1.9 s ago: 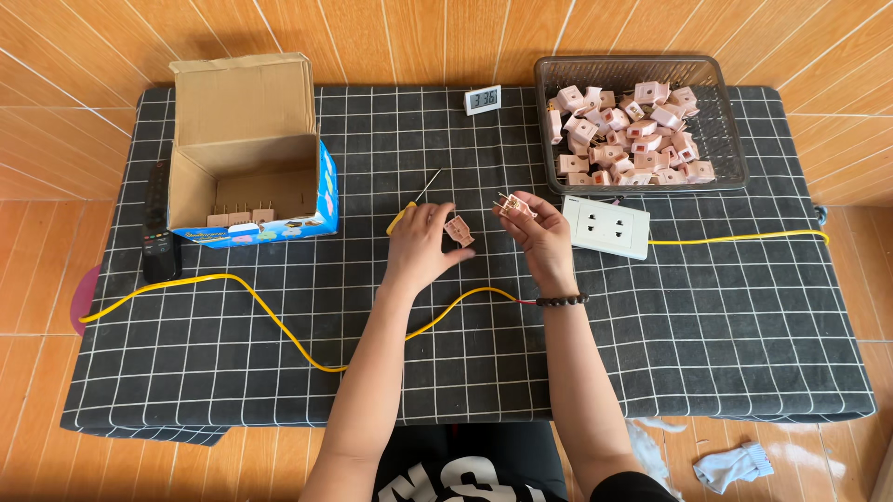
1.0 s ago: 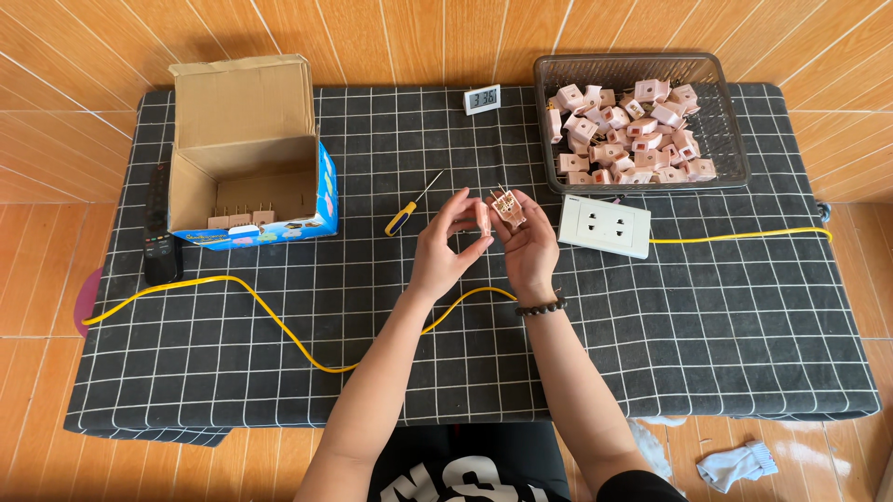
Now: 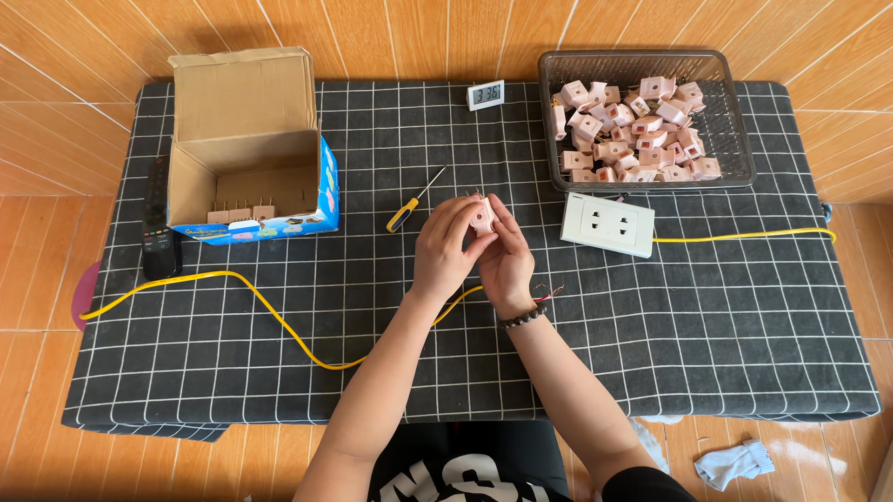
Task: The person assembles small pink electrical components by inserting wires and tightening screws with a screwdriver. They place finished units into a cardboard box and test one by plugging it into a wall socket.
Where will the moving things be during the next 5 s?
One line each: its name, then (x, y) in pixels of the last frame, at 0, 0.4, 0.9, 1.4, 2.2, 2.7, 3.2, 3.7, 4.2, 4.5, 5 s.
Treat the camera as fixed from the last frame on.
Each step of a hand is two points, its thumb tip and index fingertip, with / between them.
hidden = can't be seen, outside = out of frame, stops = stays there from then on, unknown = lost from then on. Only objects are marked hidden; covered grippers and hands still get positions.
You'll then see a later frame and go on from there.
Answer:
pink two-pin plug: (483, 215) (484, 216) (509, 201) (501, 201) (490, 209) (477, 208) (474, 212) (469, 215) (472, 220) (471, 231) (481, 208)
left hand: (498, 230)/(482, 204) (495, 232)/(484, 210) (463, 219)/(460, 208) (469, 235)/(468, 230) (471, 228)/(470, 229) (475, 215)/(470, 217) (470, 213)/(453, 210) (473, 209)/(480, 193) (478, 220)/(483, 205) (492, 237)/(491, 217) (439, 196)/(433, 182)
right hand: (498, 226)/(492, 200) (495, 225)/(489, 199) (511, 207)/(513, 187) (499, 214)/(515, 195) (493, 220)/(506, 212) (471, 220)/(484, 211) (466, 226)/(483, 213) (463, 232)/(475, 208) (469, 235)/(479, 213) (472, 241)/(479, 221) (476, 222)/(484, 206)

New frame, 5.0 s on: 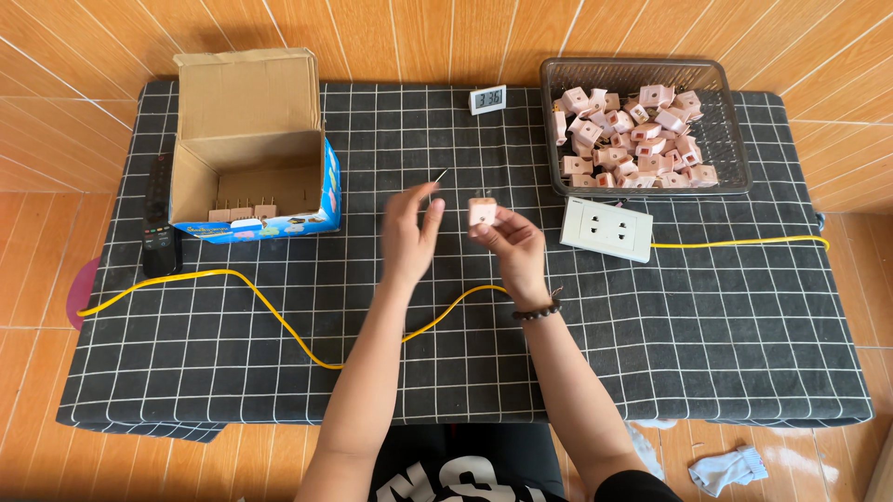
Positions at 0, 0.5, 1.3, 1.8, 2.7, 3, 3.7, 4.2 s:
pink two-pin plug: (481, 212) (497, 203) (484, 210) (482, 211) (497, 206) (483, 206) stops
yellow-handled screwdriver: (434, 183) (440, 220) (466, 270) (481, 260) (464, 246) (480, 239) (476, 237) hidden
left hand: (440, 200)/(435, 186) (430, 236)/(432, 212) (471, 264)/(462, 255) (484, 239)/(507, 205) (485, 229)/(494, 182) (486, 227)/(510, 194) stops
right hand: (476, 226)/(485, 211) (494, 215)/(501, 201) (477, 225)/(489, 207) (478, 222)/(489, 210) (487, 217)/(498, 204) (480, 220)/(491, 206) stops

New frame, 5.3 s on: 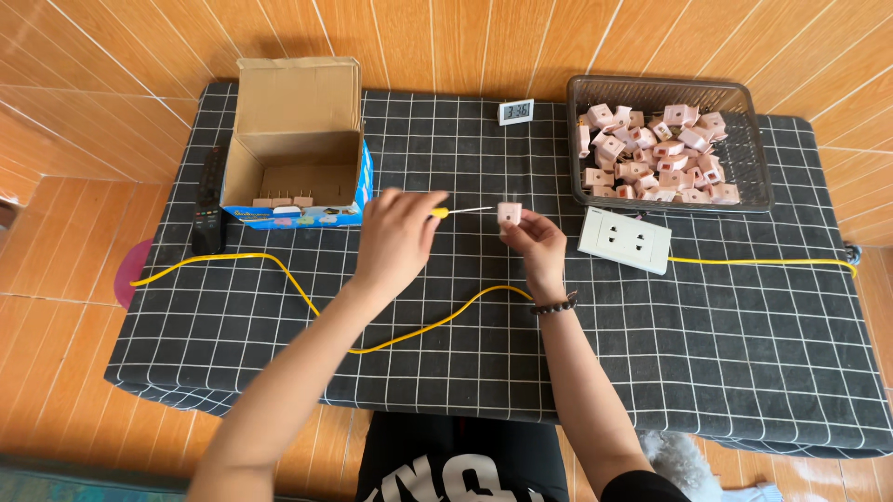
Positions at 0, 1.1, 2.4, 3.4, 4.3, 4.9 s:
pink two-pin plug: (509, 213) (325, 236) (405, 254) (435, 103) stops
yellow-handled screwdriver: (440, 212) (435, 277) (435, 277) (435, 277) (452, 266) (448, 265)
blue cardboard box: (296, 172) (296, 172) (386, 221) (385, 221) (408, 73) (418, 76)
left hand: (433, 218)/(445, 199) (325, 244)/(331, 228) (406, 249)/(400, 243) (401, 288)/(417, 268) (423, 126)/(430, 128) (428, 127)/(431, 129)
right hand: (504, 222)/(514, 212) (473, 247)/(473, 224) (459, 257)/(462, 266) (456, 259)/(460, 268) (449, 256)/(459, 265) (446, 261)/(457, 267)

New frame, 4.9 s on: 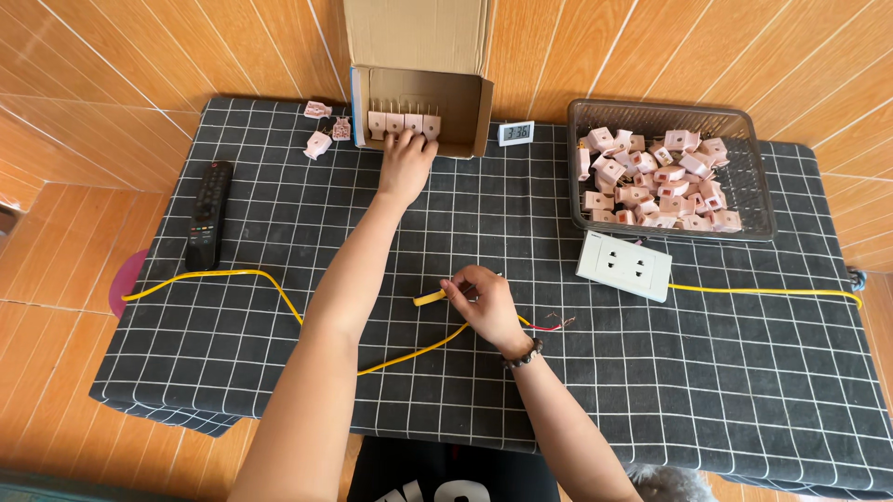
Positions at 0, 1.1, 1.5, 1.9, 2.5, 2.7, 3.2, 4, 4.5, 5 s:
yellow-handled screwdriver: (441, 294) (474, 278) (467, 279) (468, 273) (435, 244) (456, 224) (498, 218) (490, 239) (500, 244) (505, 242)
pink two-pin plug: hidden hidden hidden (614, 159) (546, 225) (539, 229) (545, 238) (548, 229) (546, 228) (559, 229)
left hand: (428, 147)/(431, 149) (472, 280)/(468, 265) (468, 277)/(469, 268) (469, 283)/(470, 268) (428, 245)/(433, 243) (447, 240)/(447, 218) (511, 256)/(506, 234) (487, 255)/(476, 250) (504, 266)/(498, 259) (502, 266)/(500, 251)
right hand: (442, 284)/(453, 290) (523, 235)/(521, 249) (604, 167)/(609, 155) (604, 170)/(618, 150) (551, 240)/(544, 211) (542, 246)/(537, 213) (544, 232)/(530, 229) (545, 236)/(542, 215) (545, 236)/(545, 213) (556, 241)/(563, 218)

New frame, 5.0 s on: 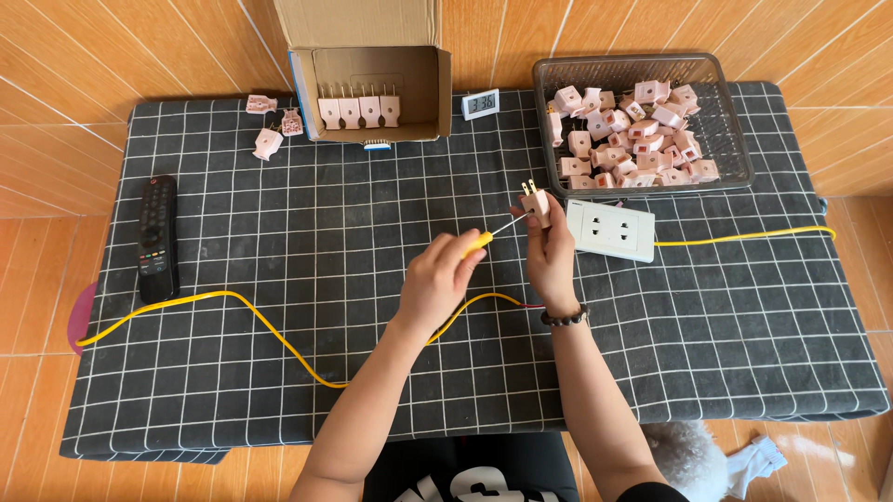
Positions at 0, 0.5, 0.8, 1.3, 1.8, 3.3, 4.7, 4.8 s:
yellow-handled screwdriver: (483, 240) (469, 235) (476, 236) (472, 233) (462, 238) (454, 234) (421, 224) (421, 222)
pink two-pin plug: (536, 205) (527, 209) (537, 207) (536, 208) (527, 213) (520, 214) (489, 223) (492, 216)
left hand: (482, 253)/(477, 238) (464, 240)/(465, 235) (465, 248)/(472, 212) (462, 238)/(467, 231) (446, 230)/(453, 236) (439, 224)/(444, 215) (416, 215)/(416, 222) (420, 220)/(419, 217)
right hand: (534, 217)/(538, 193) (526, 222)/(529, 196) (536, 221)/(543, 195) (535, 222)/(540, 196) (525, 225)/(531, 199) (517, 227)/(522, 202) (500, 238)/(492, 209) (499, 234)/(497, 203)

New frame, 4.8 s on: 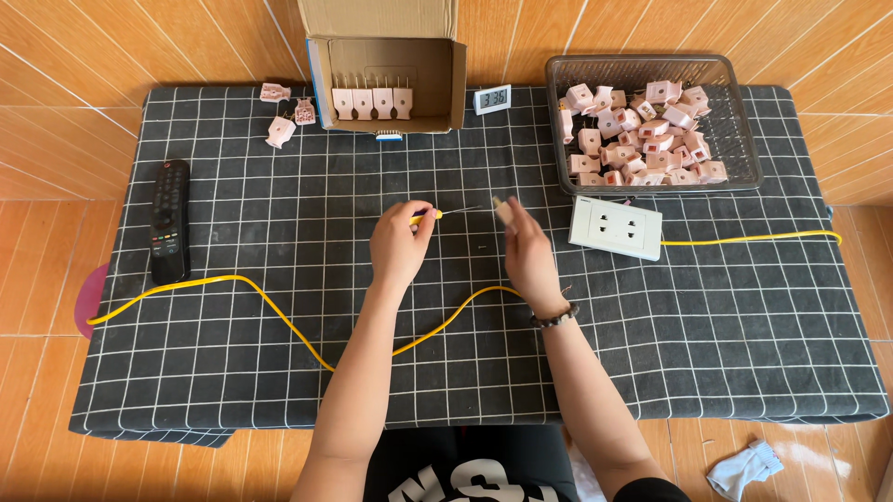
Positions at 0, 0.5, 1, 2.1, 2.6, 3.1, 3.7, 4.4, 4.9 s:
yellow-handled screwdriver: (434, 215) (432, 221) (427, 227) (428, 226) (454, 207) (454, 268) (465, 272) (470, 261) (459, 255)
pink two-pin plug: (504, 212) (507, 218) (492, 226) (510, 226) (509, 225) (498, 233) (499, 231) stops
pink plug cover: hidden hidden (489, 231) (460, 251) stops
left hand: (433, 213)/(432, 210) (431, 227)/(427, 216) (490, 248)/(495, 217) (422, 243)/(414, 223) (448, 214)/(449, 197) (457, 277)/(453, 258) (463, 282)/(465, 267) (474, 264)/(471, 255) (453, 257)/(450, 245)
right hand: (510, 230)/(510, 199) (514, 227)/(501, 210) (509, 226)/(493, 207) (518, 226)/(500, 218) (514, 227)/(501, 212) (503, 234)/(491, 219) (502, 234)/(496, 217) (505, 232)/(503, 215) (508, 232)/(508, 213)

